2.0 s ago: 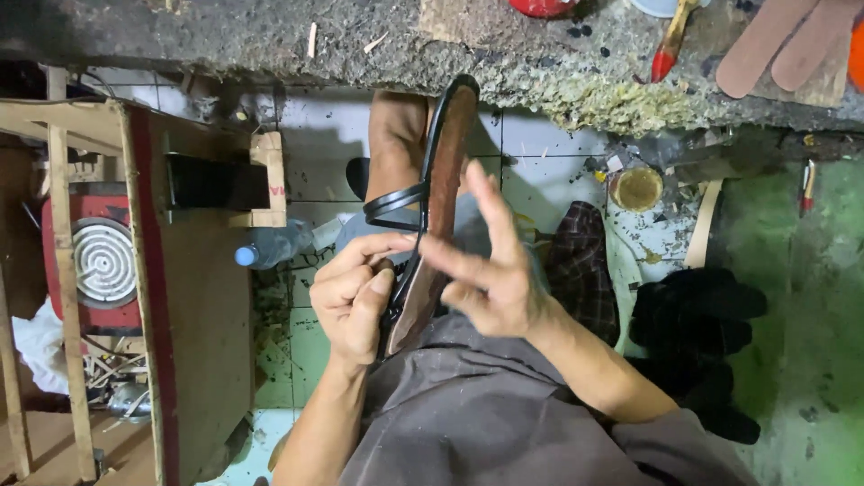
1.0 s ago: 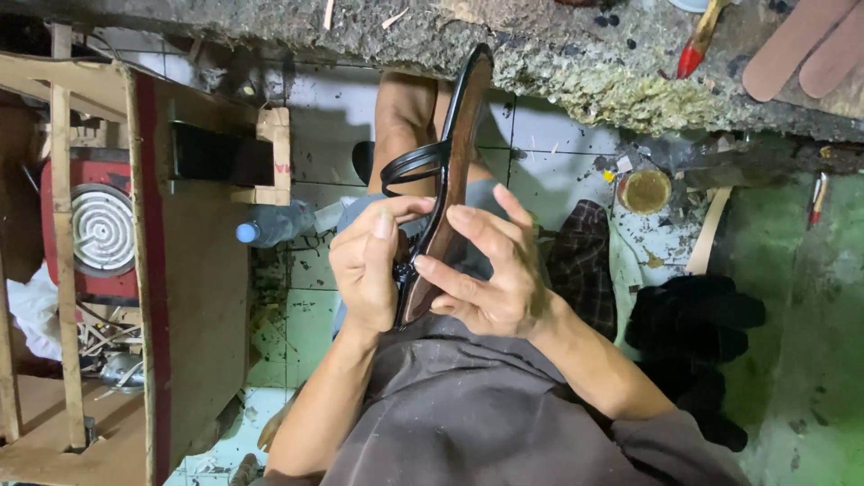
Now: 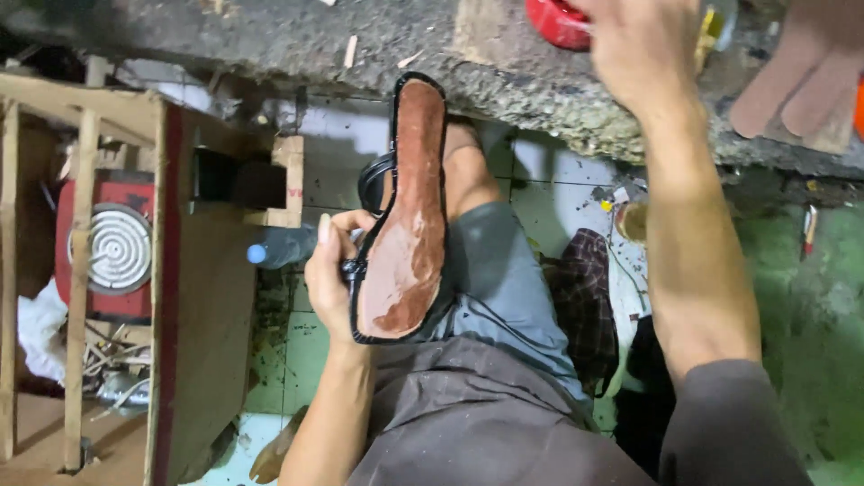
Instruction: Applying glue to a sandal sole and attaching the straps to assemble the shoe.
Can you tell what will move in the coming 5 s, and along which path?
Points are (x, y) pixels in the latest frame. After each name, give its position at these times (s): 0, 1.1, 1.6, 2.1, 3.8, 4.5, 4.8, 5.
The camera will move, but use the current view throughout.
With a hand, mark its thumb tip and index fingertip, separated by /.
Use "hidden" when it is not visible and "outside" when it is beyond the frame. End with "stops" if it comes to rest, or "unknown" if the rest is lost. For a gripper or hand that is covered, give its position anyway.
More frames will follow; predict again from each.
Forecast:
black strappy sandal with brown sole: (408, 213) (419, 207) (415, 222) (384, 219) (365, 234) (438, 221) (448, 227) (450, 226)
left hand: (327, 230)/(347, 266) (373, 241)/(407, 278) (338, 214)/(388, 235) (365, 249)/(342, 246) (330, 266)/(318, 251) (401, 262)/(411, 268) (404, 267)/(414, 270) (408, 262)/(417, 270)
right hand: outside (453, 328)/(413, 282) (479, 207)/(454, 180) outside outside (445, 309)/(422, 261) (451, 320)/(430, 272) (462, 321)/(436, 271)

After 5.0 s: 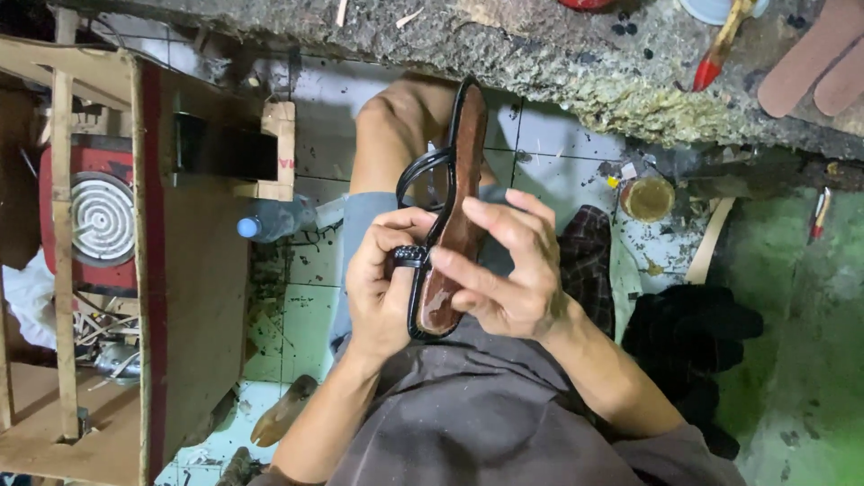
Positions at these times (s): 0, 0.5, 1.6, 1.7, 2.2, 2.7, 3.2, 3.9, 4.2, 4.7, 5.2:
black strappy sandal with brown sole: (450, 211) (453, 216) (463, 218) (466, 211) (420, 214) (417, 202) (452, 225) (471, 256) (469, 248) (472, 273) (472, 274)
left hand: (404, 249)/(414, 258) (411, 247)/(421, 257) (423, 240)/(433, 238) (426, 236)/(434, 234) (387, 221)/(365, 199) (372, 213)/(366, 190) (417, 219)/(419, 206) (449, 219)/(455, 217) (448, 218)/(453, 216) (468, 228)/(468, 227) (479, 229)/(477, 224)
right hand: (459, 316)/(433, 262) (457, 350)/(424, 301) (469, 327)/(440, 259) (454, 359)/(422, 305) outside (588, 62)/(555, 49) (458, 316)/(427, 252) (473, 327)/(434, 270) (494, 306)/(464, 256) (479, 304)/(446, 241) (489, 305)/(447, 241)

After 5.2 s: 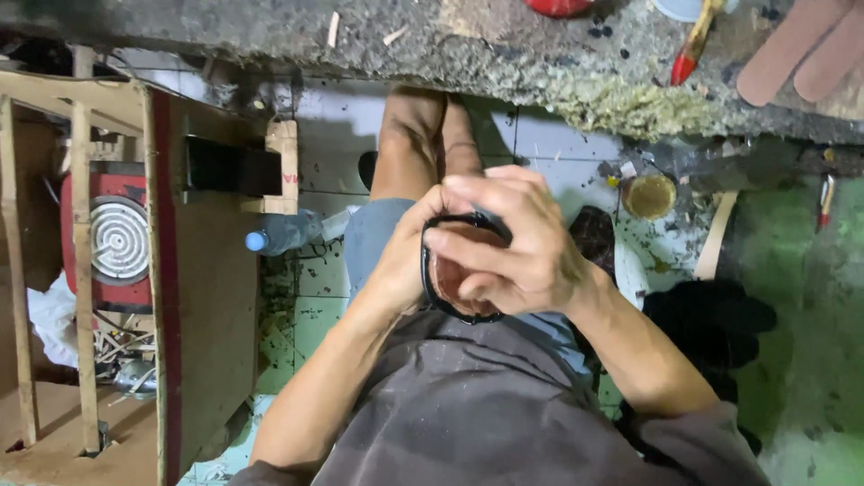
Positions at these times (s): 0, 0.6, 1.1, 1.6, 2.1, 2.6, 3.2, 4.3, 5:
black strappy sandal with brown sole: (462, 270) (480, 273) (482, 285) (476, 285) (482, 294) (462, 268) (445, 253) (452, 231) (484, 280)
left hand: (467, 226)/(464, 222) (481, 222)/(488, 203) (473, 214)/(478, 197) (465, 213)/(465, 197) (460, 211)/(458, 198) (452, 212)/(446, 197) (444, 199)/(444, 199) (420, 226)/(419, 206) (447, 212)/(458, 209)
right hand: (470, 293)/(430, 236) (466, 308)/(428, 254) (478, 301)/(432, 243) (460, 316)/(418, 256) (446, 310)/(407, 254) (459, 276)/(423, 221) (465, 272)/(432, 204) (463, 284)/(447, 225) (469, 294)/(424, 248)

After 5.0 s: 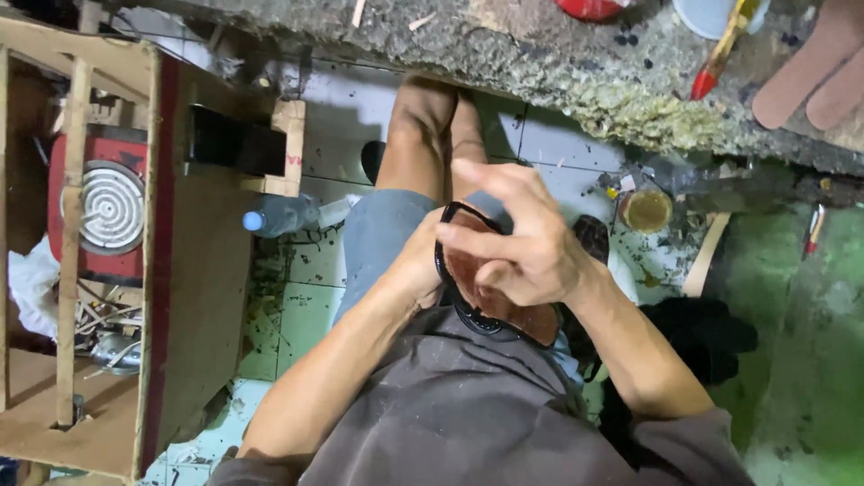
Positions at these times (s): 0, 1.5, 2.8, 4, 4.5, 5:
black strappy sandal with brown sole: (489, 277) (465, 193) (445, 245) hidden hidden hidden
left hand: (458, 206)/(468, 204) (466, 216)/(459, 190) (403, 251)/(409, 252) (443, 192)/(446, 188) (446, 188)/(451, 187) (455, 190)/(459, 192)
right hand: (482, 287)/(438, 238) (479, 292)/(559, 244) (501, 322)/(468, 265) unknown

